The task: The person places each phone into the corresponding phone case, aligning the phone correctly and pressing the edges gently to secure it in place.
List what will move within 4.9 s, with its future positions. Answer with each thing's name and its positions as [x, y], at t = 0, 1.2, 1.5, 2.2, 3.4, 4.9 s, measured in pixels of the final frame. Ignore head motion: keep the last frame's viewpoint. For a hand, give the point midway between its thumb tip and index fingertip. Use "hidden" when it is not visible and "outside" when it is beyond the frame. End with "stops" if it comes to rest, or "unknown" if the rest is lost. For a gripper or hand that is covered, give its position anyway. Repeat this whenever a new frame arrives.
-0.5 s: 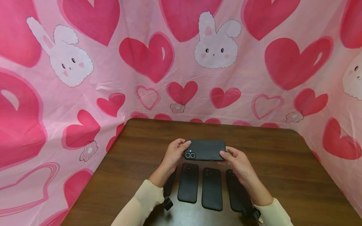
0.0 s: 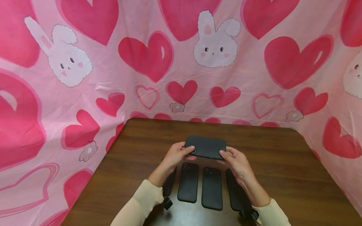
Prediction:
black phone in black case: [206, 148] [208, 147] [209, 149] [213, 150] [209, 149] [210, 150]
left hand: [195, 150] [200, 145] [203, 149] [206, 147] [203, 148] [205, 152]

